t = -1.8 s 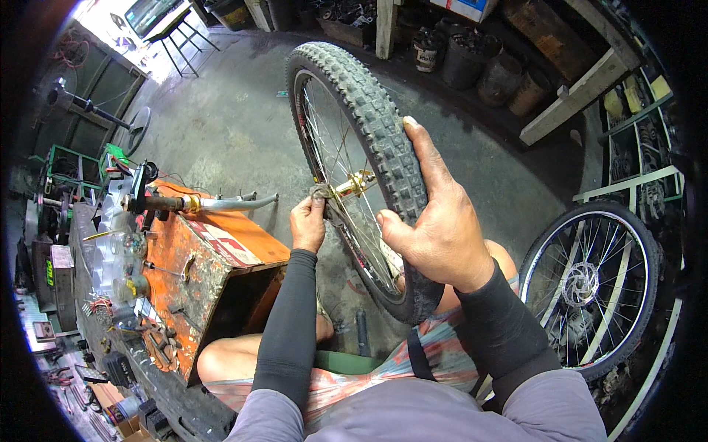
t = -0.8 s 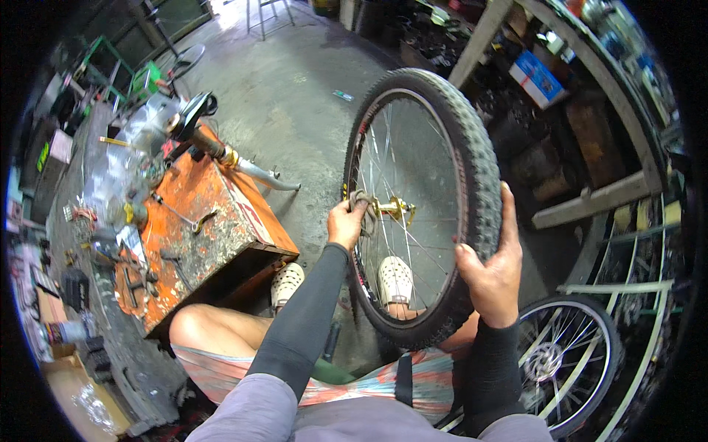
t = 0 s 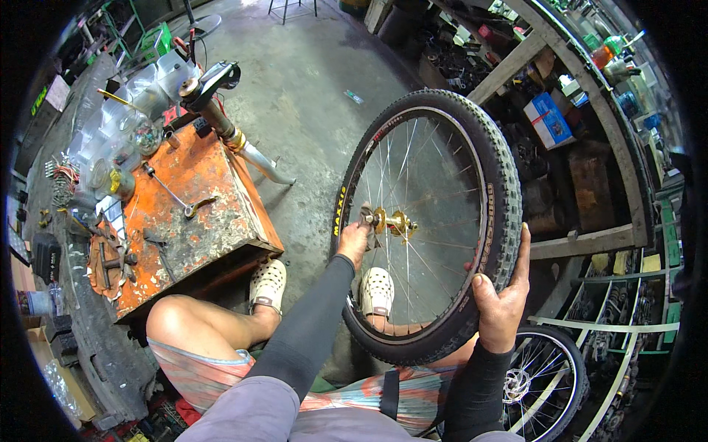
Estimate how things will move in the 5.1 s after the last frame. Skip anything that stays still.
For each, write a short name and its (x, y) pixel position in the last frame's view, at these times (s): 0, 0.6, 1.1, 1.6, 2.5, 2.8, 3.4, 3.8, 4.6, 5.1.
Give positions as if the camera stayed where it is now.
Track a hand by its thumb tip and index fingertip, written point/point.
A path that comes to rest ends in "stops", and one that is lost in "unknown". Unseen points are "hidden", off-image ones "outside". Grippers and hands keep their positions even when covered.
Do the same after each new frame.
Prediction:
dirty grey-brown rag: (366, 222) (369, 229) (380, 216) (373, 218) (364, 215) (367, 213) (372, 218) (364, 223) stops
left hand: (370, 218)/(373, 223) (370, 209)/(373, 222) (383, 210)/(386, 206) (378, 208)/(382, 206) (368, 207)/(371, 206) (370, 212)/(370, 206) (373, 203)/(378, 206) (370, 205)/(375, 208) (370, 208)/(371, 212) (366, 209)/(371, 208)

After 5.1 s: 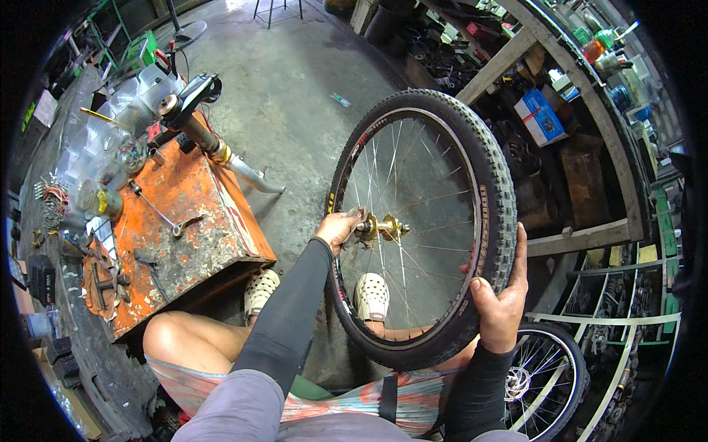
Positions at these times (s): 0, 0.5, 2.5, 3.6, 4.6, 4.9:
bicycle wheel with gold hub and knobby tire: (388, 228) (399, 232) stops
dirty grey-brown rag: (355, 227) (334, 269) (362, 228) (370, 233) stops
left hand: (356, 215)/(361, 214) (308, 258)/(317, 259) (377, 246)/(371, 234) (377, 234)/(378, 226) (377, 233)/(379, 221) (373, 230)/(367, 232)
right hand: (474, 280)/(516, 225) (505, 279)/(533, 237) (498, 277)/(526, 236) (498, 275)/(527, 234) (500, 269)/(529, 232) (499, 267)/(528, 232)

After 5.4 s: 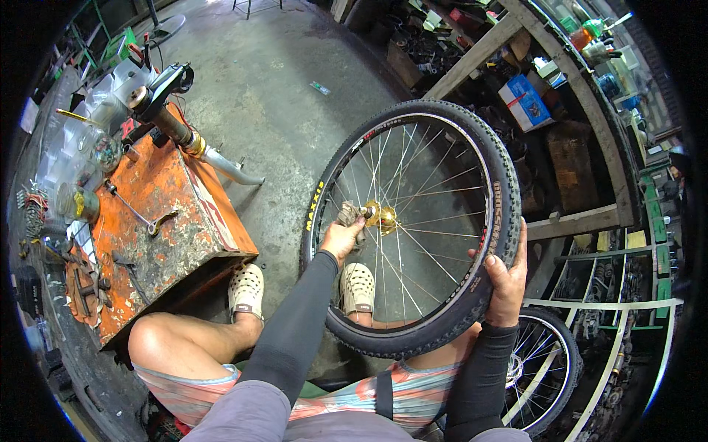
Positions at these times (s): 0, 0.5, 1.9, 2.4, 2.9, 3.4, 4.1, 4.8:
bicycle wheel with gold hub and knobby tire: (383, 218) (384, 219) (382, 215) (382, 217) (384, 217) (379, 216) (397, 222) (390, 244)
dirty grey-brown rag: (350, 218) (345, 228) (358, 226) (358, 228) (357, 229) (342, 227) (304, 227) (309, 238)
left hand: (364, 217)/(361, 217) (341, 215)/(347, 216) (362, 219)/(366, 216) (364, 223)/(368, 216) (363, 224)/(370, 213) (336, 215)/(339, 212) (282, 210)/(289, 204) (277, 183)/(330, 169)
right hand: (489, 256)/(518, 218) (491, 256)/(519, 219) (490, 257)/(519, 218) (490, 256)/(519, 221) (491, 257)/(519, 221) (492, 252)/(518, 217) (505, 259)/(513, 231) (441, 255)/(490, 212)

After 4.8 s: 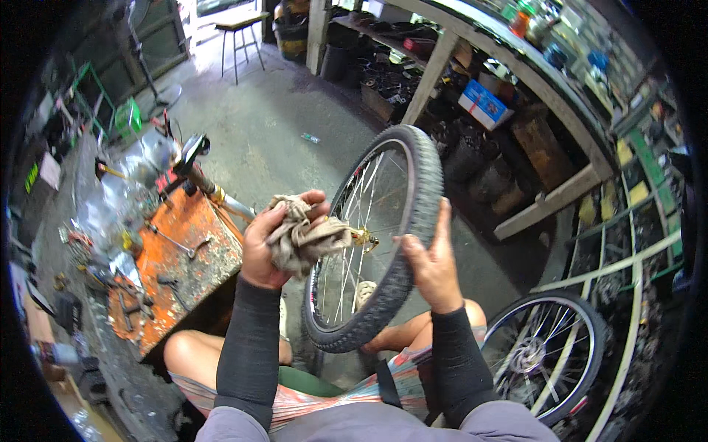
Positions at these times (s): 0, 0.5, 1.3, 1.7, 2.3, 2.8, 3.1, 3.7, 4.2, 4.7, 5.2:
bicycle wheel with gold hub and knobby tire: (367, 239) (356, 258) (323, 248) (288, 242) (289, 241) (288, 242) (289, 240) (292, 238) (292, 240) (294, 242) (287, 243)
dirty grey-brown rag: (303, 236) (276, 344) (346, 246) (288, 241) (283, 237) (288, 226) (299, 228) (262, 188) (297, 232) (301, 231) (303, 246)
left hand: (277, 201)/(311, 191) (269, 282)/(271, 272) (237, 253)/(213, 225) (189, 260)/(166, 236) (193, 256)/(170, 234) (192, 258)/(170, 234) (192, 261)/(168, 238) (201, 262)/(176, 239) (207, 261)/(181, 237) stops
right hand: (406, 238)/(445, 199) (289, 344)/(297, 292) (345, 241)/(345, 233) (289, 236)/(293, 236) (286, 238)/(287, 238) (290, 238)/(291, 237) (292, 231)/(292, 228) (263, 210)/(265, 195) (301, 231)/(303, 229) (307, 237)/(306, 237) (299, 243)/(304, 242)

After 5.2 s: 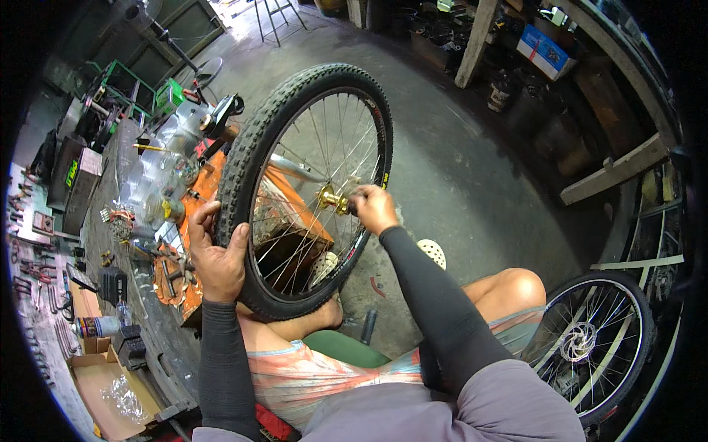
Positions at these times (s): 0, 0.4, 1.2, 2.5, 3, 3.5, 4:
bicycle wheel with gold hub and knobby tire: (330, 198) (326, 198) (336, 199) (339, 196) (366, 217) (407, 221) (418, 243)
left hand: (245, 223)/(216, 201) (246, 225)/(218, 203) (238, 222)/(211, 200) (240, 221)/(214, 201) (303, 277)/(273, 254) (352, 320)/(338, 309) (413, 360)/(428, 346)
right hand: (351, 198)/(357, 196) (353, 193)/(357, 191) (363, 181)/(365, 182) (343, 198)/(349, 197) (426, 223)/(433, 226) (399, 313)/(404, 303) (392, 340)/(385, 331)

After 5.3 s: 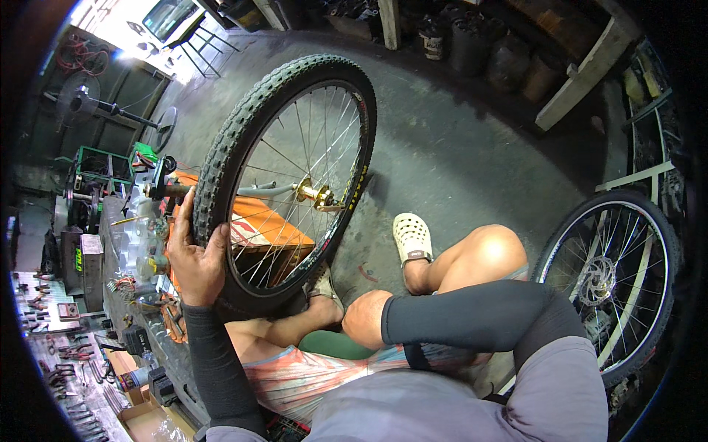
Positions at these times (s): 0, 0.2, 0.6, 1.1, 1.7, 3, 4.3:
bicycle wheel with gold hub and knobby tire: (311, 192) (306, 192) (300, 195) (297, 198) (274, 186) (264, 184) (275, 183)
dirty grey-brown rag: hidden hidden hidden hidden (334, 245) (342, 250) (325, 261)
left hand: (222, 224)/(194, 189) (213, 221)/(186, 187) (209, 224)/(182, 193) (214, 224)/(186, 192) (229, 229)/(190, 195) (214, 239)/(175, 212) (210, 228)/(175, 201)
right hand: (366, 334)/(367, 329) (368, 334)/(368, 329) (374, 331)/(371, 326) (368, 311)/(373, 301) (335, 255)/(333, 246) (356, 257)/(339, 243) (327, 273)/(324, 263)

